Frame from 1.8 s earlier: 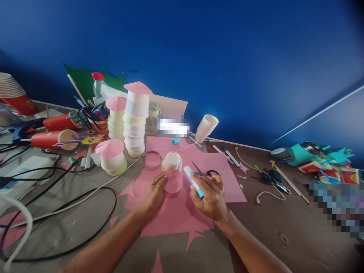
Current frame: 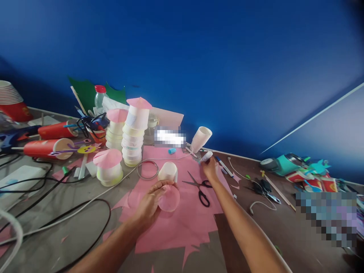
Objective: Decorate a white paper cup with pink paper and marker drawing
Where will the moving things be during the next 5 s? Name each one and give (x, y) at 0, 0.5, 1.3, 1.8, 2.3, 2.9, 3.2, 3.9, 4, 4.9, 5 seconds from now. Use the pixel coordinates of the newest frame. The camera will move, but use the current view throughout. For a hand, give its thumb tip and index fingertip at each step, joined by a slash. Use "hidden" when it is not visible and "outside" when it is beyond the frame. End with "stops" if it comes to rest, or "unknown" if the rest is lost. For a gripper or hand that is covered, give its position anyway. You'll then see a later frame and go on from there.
pink paper cone: (168, 198) (170, 196) (175, 199) (192, 160) (168, 167) stops
white paper cup: (168, 171) (168, 171) (168, 171) (168, 171) (166, 178) (167, 180) (166, 180) (166, 182) (168, 183) stops
left hand: (168, 186)/(173, 184) (170, 184)/(172, 181) (177, 191)/(179, 185) (163, 180)/(169, 183) (162, 182)/(160, 169) (164, 182)/(163, 171) (164, 181)/(163, 170) (162, 182)/(165, 180) (163, 182)/(165, 180) stops
right hand: (202, 158)/(204, 159) (201, 162)/(205, 159) (182, 194)/(186, 200) (202, 161)/(200, 165) (179, 171)/(176, 172) (176, 171)/(175, 160) (163, 174)/(163, 160) (164, 174)/(164, 159) (168, 168)/(166, 155) (161, 171)/(160, 163) (161, 171)/(165, 157)

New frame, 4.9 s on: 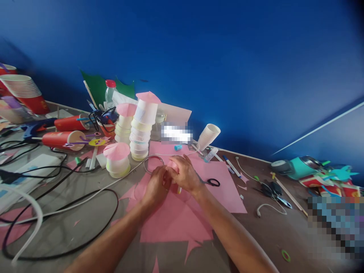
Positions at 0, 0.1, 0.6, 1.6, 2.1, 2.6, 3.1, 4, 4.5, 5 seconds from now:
pink paper cone: (172, 163) (173, 164) (177, 167) (193, 158) (190, 158) (181, 158) (176, 155) (173, 155) (172, 154) (180, 161)
white paper cup: (174, 179) (175, 180) (175, 180) (183, 167) (182, 169) (178, 172) (175, 169) (172, 169) (171, 168) (176, 177)
left hand: (167, 178)/(169, 179) (167, 178)/(169, 178) (168, 176)/(171, 173) (168, 176)/(168, 167) (175, 180)/(172, 169) (177, 182)/(174, 169) unknown
right hand: (167, 166)/(166, 159) (167, 166)/(171, 153) (182, 177)/(183, 170) (186, 170)/(185, 164) (186, 171)/(182, 166) (181, 173)/(181, 170) (181, 176)/(181, 167) (180, 178)/(181, 169) (180, 180)/(180, 172) (181, 178)/(178, 169)

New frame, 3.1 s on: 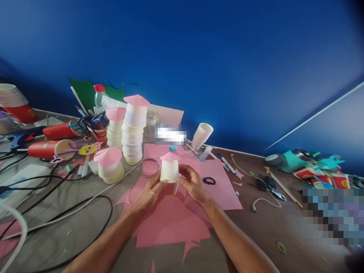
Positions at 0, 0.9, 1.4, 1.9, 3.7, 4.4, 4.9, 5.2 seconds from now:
pink paper cone: (170, 156) (167, 156) (165, 155) (174, 163) (102, 147) stops
white paper cup: (169, 171) (167, 171) (165, 170) (170, 178) (108, 162) stops
white paper cup: (203, 133) (203, 133) (203, 133) (203, 133) (203, 133) (200, 134) (215, 109) (166, 179)
right hand: (175, 178)/(176, 168) (175, 180)/(175, 170) (174, 182)/(174, 174) (174, 179)/(172, 171) (135, 167)/(134, 160) (208, 131)/(203, 133) (219, 120)/(216, 122) (177, 182)/(175, 187)

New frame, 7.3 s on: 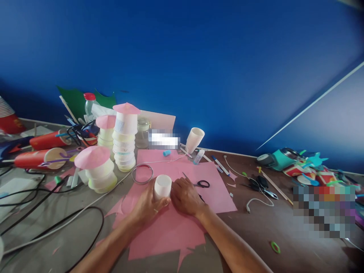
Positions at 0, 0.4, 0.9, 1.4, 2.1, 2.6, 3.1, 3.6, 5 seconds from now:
white marker with yellow end: (173, 173) (173, 171) (188, 173) (186, 182) (179, 187) (176, 187) (180, 195) (181, 193) (181, 197)
left hand: (168, 197)/(163, 187) (167, 196)/(163, 185) (167, 196)/(163, 185) (165, 191)/(163, 178) (163, 190)/(162, 175) (169, 194)/(158, 172) (167, 196)/(158, 173) (167, 195)/(158, 172) (168, 194)/(162, 178)
right hand: (172, 191)/(171, 189) (180, 185)/(171, 178) (186, 184)/(185, 174) (184, 197)/(184, 187) (180, 200)/(177, 193) (180, 203)/(174, 191) (180, 202)/(175, 198) (181, 200)/(175, 195) (180, 204)/(173, 197)

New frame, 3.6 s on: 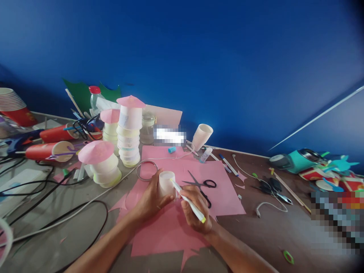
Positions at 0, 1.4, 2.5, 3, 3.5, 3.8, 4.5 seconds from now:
left hand: (172, 194)/(162, 169) (173, 193)/(166, 175) (166, 184)/(163, 172) (171, 189)/(168, 174) (169, 185)/(167, 170) stops
right hand: (186, 201)/(179, 195) (185, 205)/(178, 197) (182, 210)/(176, 200) (181, 211)/(176, 201) (184, 208)/(179, 196) (188, 199)/(181, 192) (187, 194)/(180, 189)

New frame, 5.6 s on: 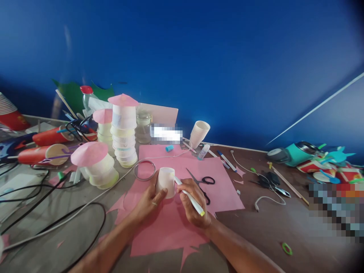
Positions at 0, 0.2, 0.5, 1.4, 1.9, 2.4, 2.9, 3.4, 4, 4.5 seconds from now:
white marker with yellow end: (189, 196) (189, 196) (190, 194) (189, 190) (186, 200) (188, 198) (197, 183) (188, 184) (188, 205) (184, 204)
right hand: (184, 194)/(177, 192) (184, 193)/(177, 191) (184, 191)/(177, 189) (184, 187)/(179, 186) (181, 200)/(175, 193) (182, 195)/(176, 191) (192, 183)/(187, 173) (176, 191)/(178, 177) (185, 213)/(180, 192) (180, 207)/(173, 196)

